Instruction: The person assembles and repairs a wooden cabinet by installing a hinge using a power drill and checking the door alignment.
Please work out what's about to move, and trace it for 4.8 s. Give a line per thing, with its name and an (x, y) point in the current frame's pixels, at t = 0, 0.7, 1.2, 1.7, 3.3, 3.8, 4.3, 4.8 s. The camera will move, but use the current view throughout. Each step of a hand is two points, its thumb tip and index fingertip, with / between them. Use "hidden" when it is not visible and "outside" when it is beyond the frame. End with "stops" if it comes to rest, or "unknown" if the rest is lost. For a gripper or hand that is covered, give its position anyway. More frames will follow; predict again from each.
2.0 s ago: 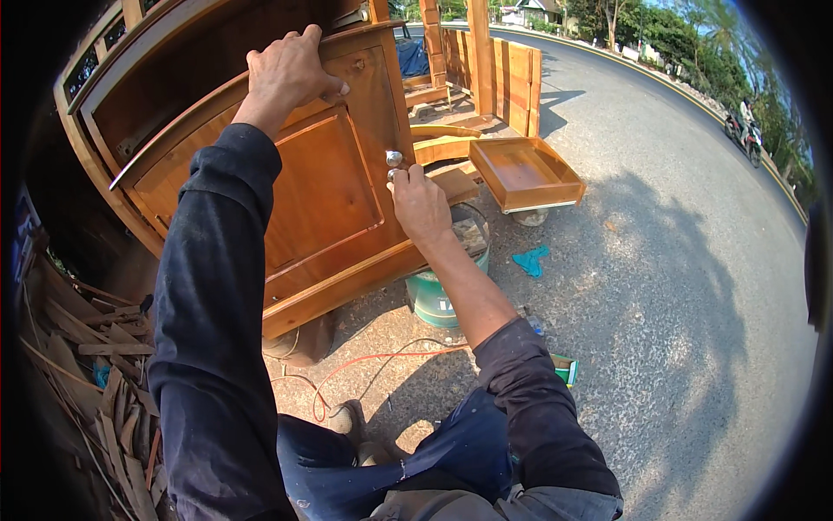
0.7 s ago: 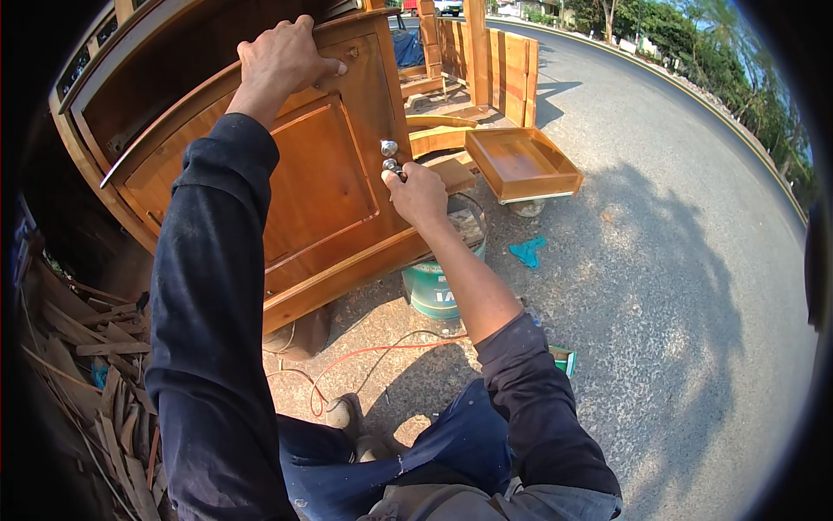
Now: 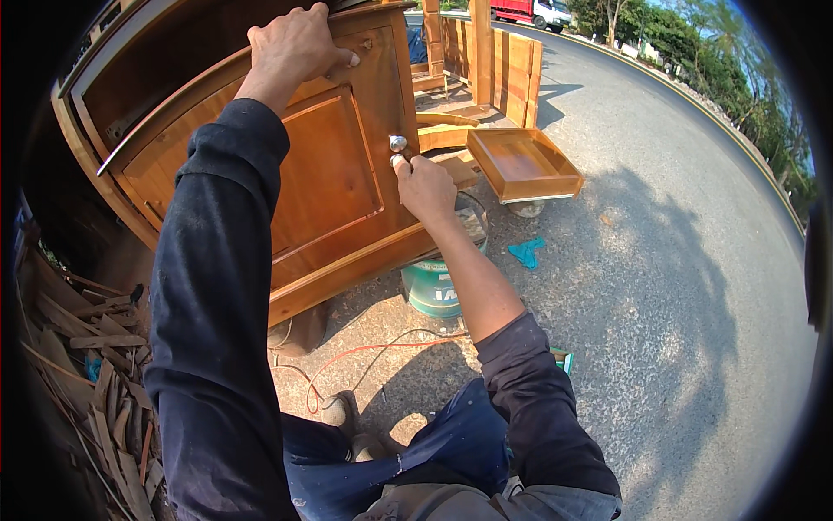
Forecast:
wooden paneled cabinet door: (302, 177) (300, 175) (297, 179) (298, 178) hidden (152, 281) stops
green cordless drill: (520, 427) (520, 427) (520, 427) (520, 427) (520, 427) (520, 427) (537, 404) (542, 417)
left hand: (349, 58)/(317, 23) (351, 35)/(319, 16) (354, 32)/(326, 14) (356, 19)/(330, 16) unknown
right hand: (399, 161)/(416, 173) (400, 162)/(412, 182) (394, 167)/(397, 173) (392, 137)/(410, 145) (494, 452)/(496, 446) (494, 480)/(500, 477) (518, 427)/(545, 434) (554, 424)/(566, 430)

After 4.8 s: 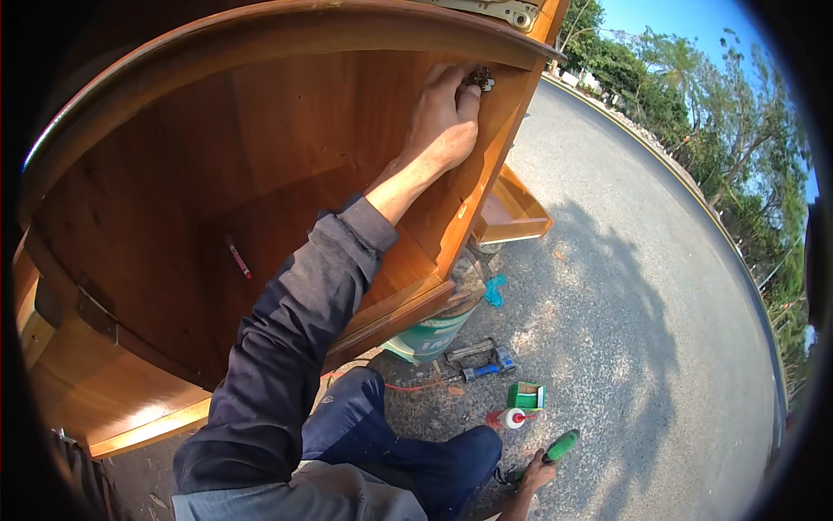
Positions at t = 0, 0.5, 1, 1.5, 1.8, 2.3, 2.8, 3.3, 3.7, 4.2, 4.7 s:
green cordless drill: (553, 453) (414, 302) (363, 192) (326, 145) (326, 137) (342, 114) (350, 108) (338, 98) (340, 98) (336, 100) (335, 103)
left hand: (472, 88)/(471, 63) (396, 400)/(396, 221) (406, 271)/(354, 180) (305, 184)/(362, 148) (298, 134)/(364, 128) (351, 107)/(381, 117) (351, 97)/(380, 110) (371, 99)/(383, 99) (381, 102)/(389, 104) (388, 112)/(388, 115) (385, 119)/(390, 109)
right hand: (543, 452)/(553, 454) (438, 320)/(526, 288) (384, 215)/(458, 178) (349, 219)/(386, 136) (437, 129)/(442, 118) (457, 88)/(447, 76) (457, 84)/(449, 75) (489, 111)/(504, 103) (503, 114)/(506, 112) (503, 115)/(507, 117) (501, 117)/(519, 111)

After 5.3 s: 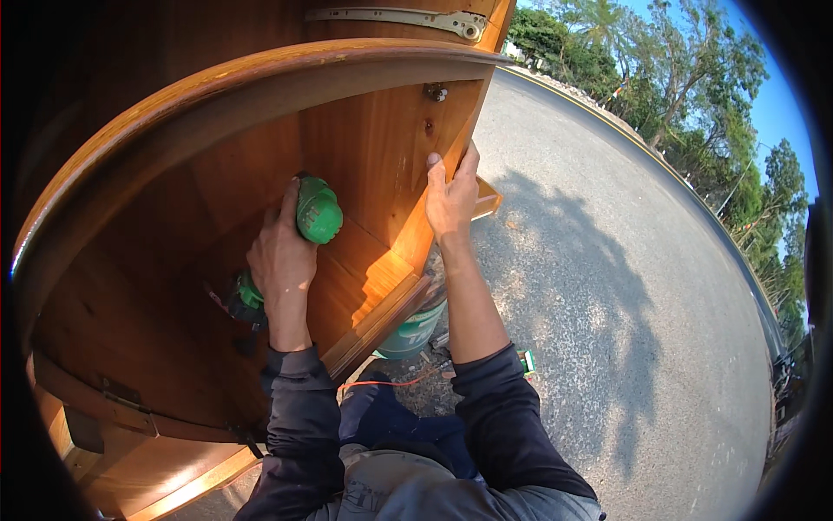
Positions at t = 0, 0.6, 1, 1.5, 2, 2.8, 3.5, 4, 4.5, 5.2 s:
green cordless drill: (302, 224) (334, 271) (357, 270) (357, 270) (357, 270) (335, 275) (305, 246) (306, 169) (312, 151) (321, 138)
left hand: (315, 226)/(290, 178) (326, 277)/(326, 231) (411, 82)/(398, 90) (426, 80)/(421, 93) (429, 76)/(421, 96) (341, 302)/(325, 253) (321, 253)/(309, 235) (333, 165)/(330, 165) (342, 148)/(337, 148) (340, 131)/(342, 135)
right hand: (432, 159)/(460, 136) (428, 165)/(441, 153) (446, 165)/(481, 144) (428, 149)/(450, 131) (419, 153)/(453, 135) (376, 245)/(384, 243) (371, 238)/(350, 231) (403, 124)/(379, 117) (403, 109)/(391, 100) (490, 126)/(484, 113)

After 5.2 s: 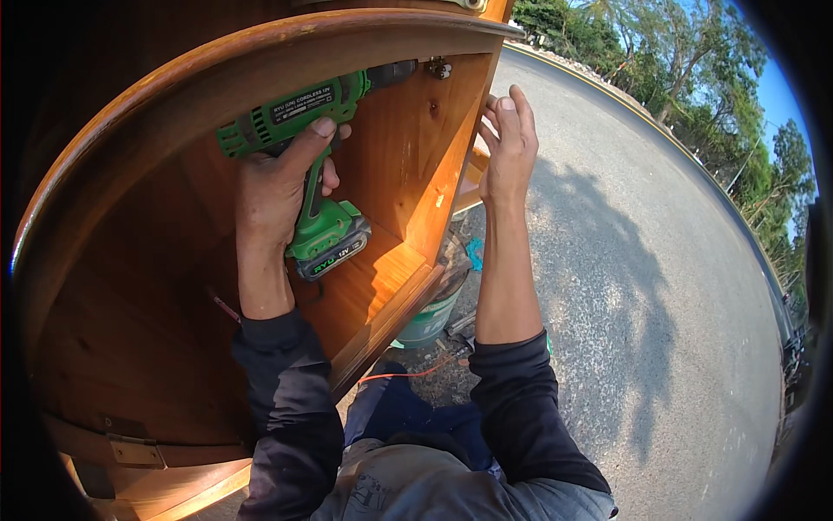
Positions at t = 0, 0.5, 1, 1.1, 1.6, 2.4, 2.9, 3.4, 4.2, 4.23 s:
green cordless drill: (306, 133) (295, 134) (293, 134) (291, 134) (295, 137) (294, 134) (313, 137) (279, 171) (461, 398) (457, 398)
left hand: (331, 121)/(334, 125) (325, 121)/(326, 122) (323, 116)/(329, 116) (324, 117)/(329, 117) (335, 117)/(338, 125) (338, 115)/(338, 116) (364, 120)/(354, 125) (341, 160)/(312, 142) (455, 405)/(483, 377) (453, 402)/(479, 375)
right hand: (498, 105)/(491, 91) (434, 122)/(449, 105) (434, 124)/(451, 104) (434, 124)/(452, 106) (436, 121)/(451, 105) (430, 120)/(448, 107) (434, 116)/(451, 104) (437, 129)/(457, 105) (557, 429)/(567, 426) (556, 434)/(564, 432)

